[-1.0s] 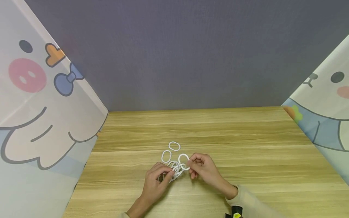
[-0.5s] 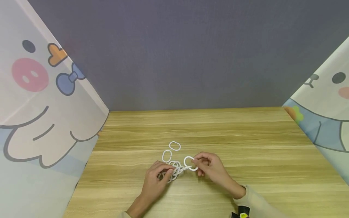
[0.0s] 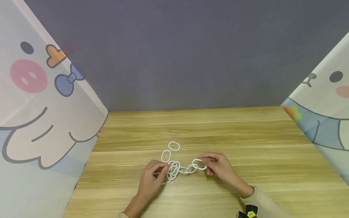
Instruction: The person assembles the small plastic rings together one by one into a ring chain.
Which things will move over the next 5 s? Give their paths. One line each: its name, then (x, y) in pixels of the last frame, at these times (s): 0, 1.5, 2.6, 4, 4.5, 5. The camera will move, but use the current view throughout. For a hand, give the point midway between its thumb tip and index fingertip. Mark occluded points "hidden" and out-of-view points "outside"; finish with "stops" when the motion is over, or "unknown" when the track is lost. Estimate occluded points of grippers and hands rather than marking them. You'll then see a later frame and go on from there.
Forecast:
white plastic ring chain: (181, 170) (196, 165) (198, 164) (196, 164) (199, 162) (200, 162)
left hand: (168, 171) (152, 172) (158, 171) (161, 172) (165, 174) (167, 176)
right hand: (201, 163) (234, 162) (242, 158) (186, 180) (180, 177) (177, 177)

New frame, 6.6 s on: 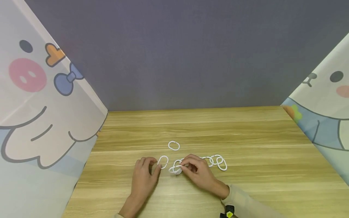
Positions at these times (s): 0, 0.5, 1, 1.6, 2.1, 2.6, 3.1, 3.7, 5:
white plastic C-ring: (162, 162) (162, 168) (161, 171) (164, 165) (168, 162) (174, 169) (172, 165) (167, 162) (173, 165)
left hand: (157, 169) (152, 173) (152, 173) (157, 165) (162, 166) (168, 170) (164, 168) (159, 164) (166, 167)

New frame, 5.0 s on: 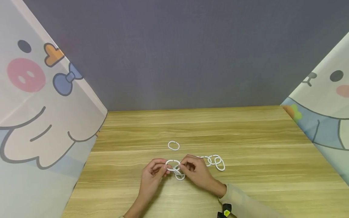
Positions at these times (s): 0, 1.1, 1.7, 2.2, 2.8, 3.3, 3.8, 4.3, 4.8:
white plastic C-ring: (174, 145) (174, 145) (174, 147) (168, 156) (165, 156) (163, 156) (164, 152) (168, 153) (173, 156)
left hand: (166, 167) (166, 146) (168, 148) (164, 155) (159, 152) (158, 156) (158, 155) (162, 157) (167, 162)

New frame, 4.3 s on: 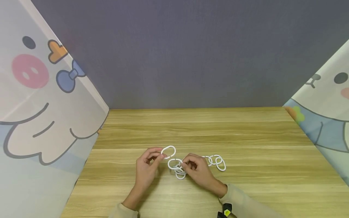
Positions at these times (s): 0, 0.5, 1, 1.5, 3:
white plastic ring chain: (201, 162) (200, 162) (201, 162) (201, 162) (185, 167)
white plastic C-ring: (175, 164) (174, 165) (175, 164) (175, 164) (167, 166)
white plastic C-ring: (168, 152) (173, 155) (173, 156) (172, 156) (160, 159)
left hand: (162, 156) (167, 161) (168, 161) (167, 160) (155, 157)

